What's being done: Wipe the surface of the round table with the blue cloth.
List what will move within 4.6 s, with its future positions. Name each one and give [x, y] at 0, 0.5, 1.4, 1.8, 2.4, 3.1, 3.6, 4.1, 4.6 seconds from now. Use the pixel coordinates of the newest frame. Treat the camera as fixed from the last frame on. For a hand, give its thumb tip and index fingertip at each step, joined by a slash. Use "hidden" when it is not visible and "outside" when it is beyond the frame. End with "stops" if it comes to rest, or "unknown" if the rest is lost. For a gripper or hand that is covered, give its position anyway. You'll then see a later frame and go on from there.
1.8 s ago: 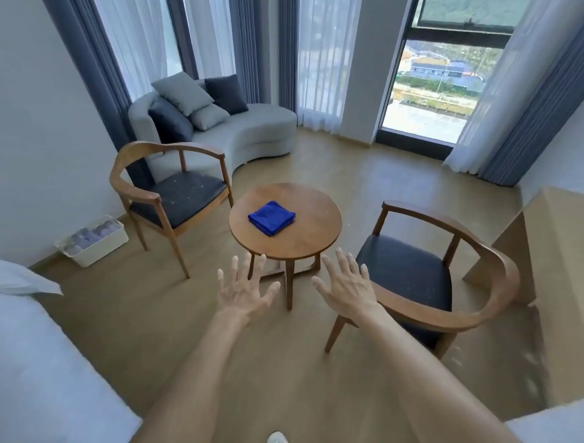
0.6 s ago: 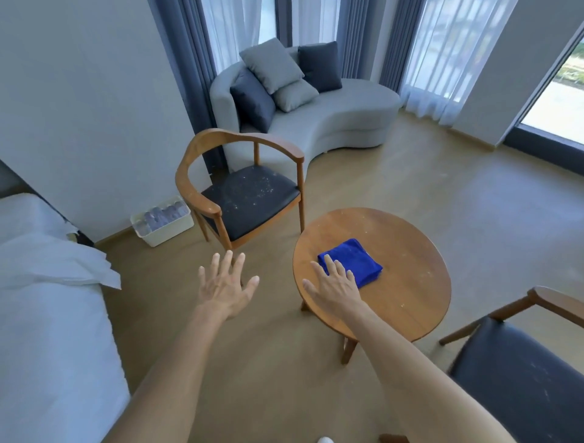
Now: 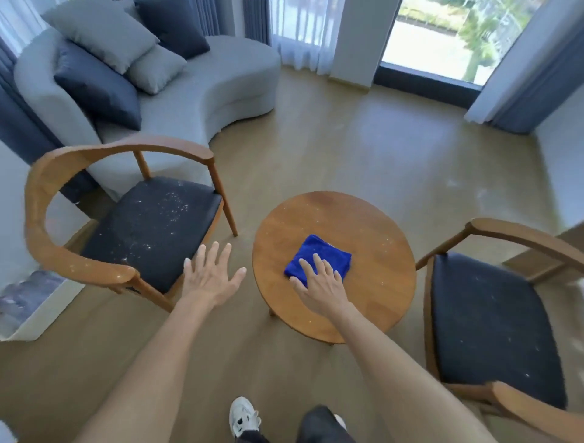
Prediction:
blue cloth: [318, 260] [318, 260] [318, 269] [318, 260] [320, 257] [352, 269] [349, 261] [368, 300] [379, 323]
left hand: [242, 265]/[226, 241] [302, 244]/[298, 222] [292, 264]/[291, 259] [299, 243]/[299, 238] [302, 256]/[300, 254] [318, 244]/[316, 243] [322, 252]/[324, 245] stops
right hand: [294, 276]/[304, 257] [328, 239]/[340, 232] [310, 243]/[302, 236] [335, 235]/[328, 233] [330, 268]/[329, 262] [343, 266]/[348, 254] [338, 249]/[352, 243] [358, 285]/[374, 281] [372, 307]/[388, 305]

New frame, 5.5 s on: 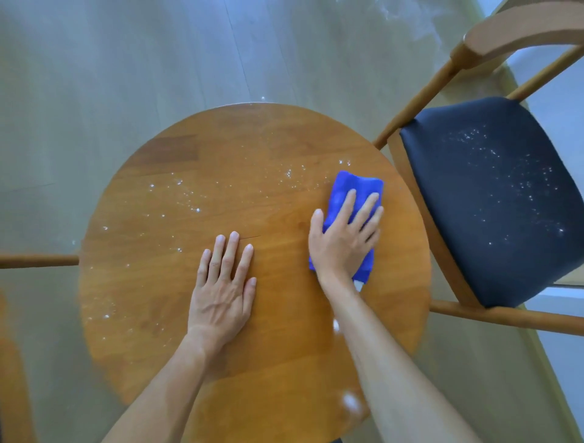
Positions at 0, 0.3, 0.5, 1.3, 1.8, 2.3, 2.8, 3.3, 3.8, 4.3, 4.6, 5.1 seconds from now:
blue cloth: [348, 227] [373, 237] [373, 195] [296, 163] [303, 124] [303, 164] [234, 210] [239, 211] [83, 249] [215, 243] [100, 275] [250, 264]
left hand: [250, 275]/[245, 245] [250, 275]/[244, 245] [249, 275]/[245, 244] [250, 277]/[245, 246] [250, 277]/[246, 247] [252, 280]/[248, 247] [211, 269]/[207, 259] [263, 213]/[251, 181] [90, 245]/[90, 214] [243, 258]/[245, 219] [113, 279]/[119, 244] [278, 272]/[276, 236]
right hand: [320, 212]/[353, 195] [358, 242]/[361, 211] [352, 184]/[381, 167] [274, 161]/[296, 136] [290, 125]/[304, 98] [291, 177]/[294, 144] [272, 198]/[273, 176] [300, 229]/[314, 203] [298, 228]/[314, 204] [298, 229]/[315, 204] [297, 229]/[315, 203] [303, 230]/[316, 204]

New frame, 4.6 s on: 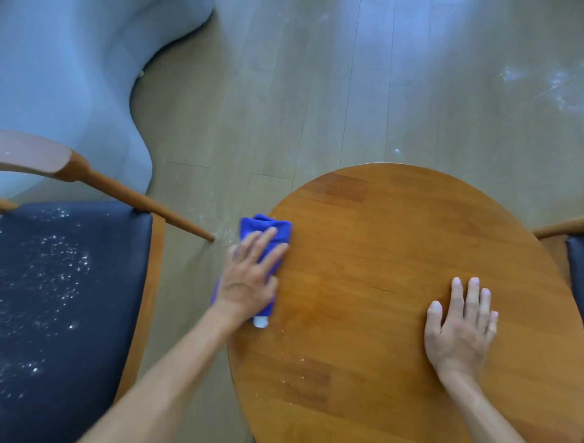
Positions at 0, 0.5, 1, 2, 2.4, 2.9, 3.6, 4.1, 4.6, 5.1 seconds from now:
blue cloth: [254, 268] [379, 316] [232, 328] outside [276, 360] outside outside outside [425, 383] [439, 242]
left hand: [268, 277]/[278, 249] [409, 338]/[417, 302] [248, 342]/[256, 308] outside [293, 379]/[301, 342] [328, 382]/[317, 341] [307, 368]/[300, 329] [307, 367]/[299, 328] [305, 330]/[298, 300] [306, 325]/[299, 291]
right hand: [439, 304]/[460, 283] [445, 308]/[461, 285] [451, 335]/[459, 305] [433, 358]/[446, 328] [436, 362]/[446, 331] [371, 423]/[393, 382] outside/[521, 431] [505, 442]/[525, 415] [409, 401]/[403, 367] [415, 225]/[449, 207]

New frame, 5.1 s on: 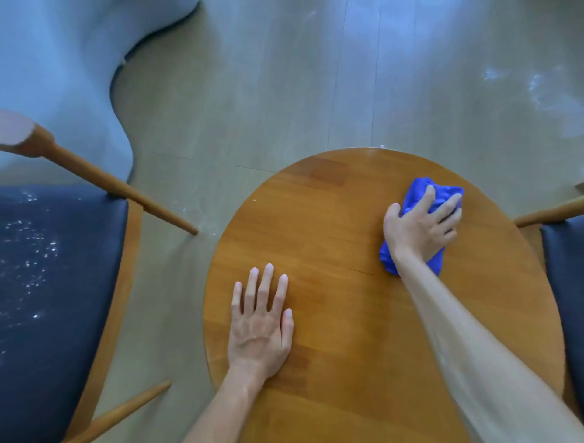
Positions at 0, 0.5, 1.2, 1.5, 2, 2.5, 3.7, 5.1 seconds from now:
blue cloth: [421, 227] [313, 211] [344, 298] [363, 264] [362, 248] [405, 212] [400, 219] [280, 298]
left hand: [286, 310]/[280, 276] [286, 311]/[281, 278] [373, 317]/[352, 276] [385, 275]/[378, 239] [370, 266]/[377, 238] [426, 223]/[427, 203] [423, 223]/[419, 203] [296, 299]/[288, 281]
right hand: [397, 209]/[430, 191] [303, 223]/[294, 201] [416, 297]/[422, 273] [439, 298]/[449, 278] [452, 285]/[461, 264] [452, 282]/[471, 261] stops

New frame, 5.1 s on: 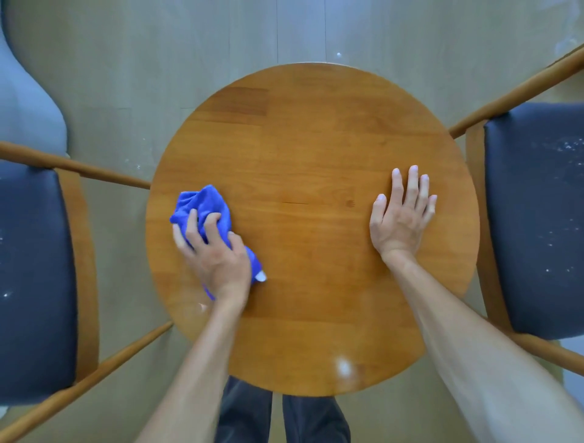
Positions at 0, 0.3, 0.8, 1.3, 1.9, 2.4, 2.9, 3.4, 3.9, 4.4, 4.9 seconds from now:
blue cloth: [215, 240] [328, 274] [315, 276] [320, 304] [356, 321] [457, 256] [231, 199] [423, 144] [260, 155] [252, 234] [357, 264]
left hand: [231, 238]/[222, 224] [321, 267]/[315, 244] [230, 284]/[194, 239] [231, 285]/[194, 237] [231, 285]/[195, 238] [230, 285]/[194, 238] [230, 286]/[195, 237] [230, 282]/[192, 235] [230, 285]/[192, 237] [230, 286]/[193, 239] [215, 269]/[189, 234]
right hand: [384, 198]/[399, 173] [382, 199]/[396, 175] [299, 290]/[281, 262] [295, 309]/[310, 274] [334, 326]/[348, 291] [445, 254]/[465, 226] [235, 214]/[205, 193] [405, 139]/[441, 114] [271, 175]/[244, 151] [246, 259]/[239, 225] [326, 263]/[358, 240]

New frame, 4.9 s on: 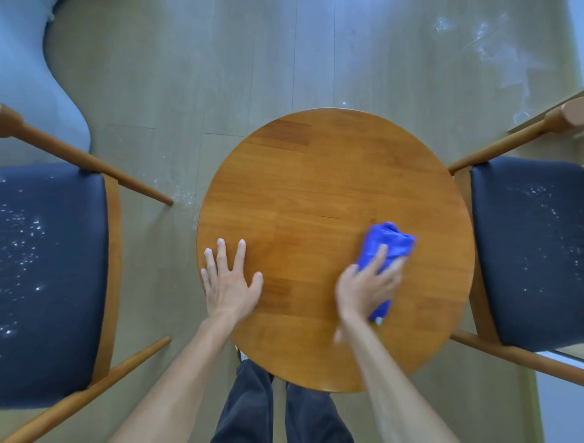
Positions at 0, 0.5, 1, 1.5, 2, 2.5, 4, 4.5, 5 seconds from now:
blue cloth: [382, 269] [286, 265] [269, 328] [274, 283] [267, 288] [284, 281] [316, 288] [316, 280] [324, 265]
left hand: [259, 269]/[238, 236] [314, 274]/[308, 241] [281, 343]/[295, 316] [295, 297]/[301, 262] [255, 307]/[236, 291] [245, 323]/[252, 310] [281, 313]/[287, 314] [245, 297]/[242, 279] [251, 296]/[235, 264]
right hand: [355, 268]/[382, 250] [353, 286]/[357, 262] [356, 287]/[357, 260] [358, 285]/[356, 261] [298, 266]/[260, 246] [336, 271]/[321, 267] [366, 301]/[359, 299] [317, 293]/[306, 272] [298, 274]/[314, 244]

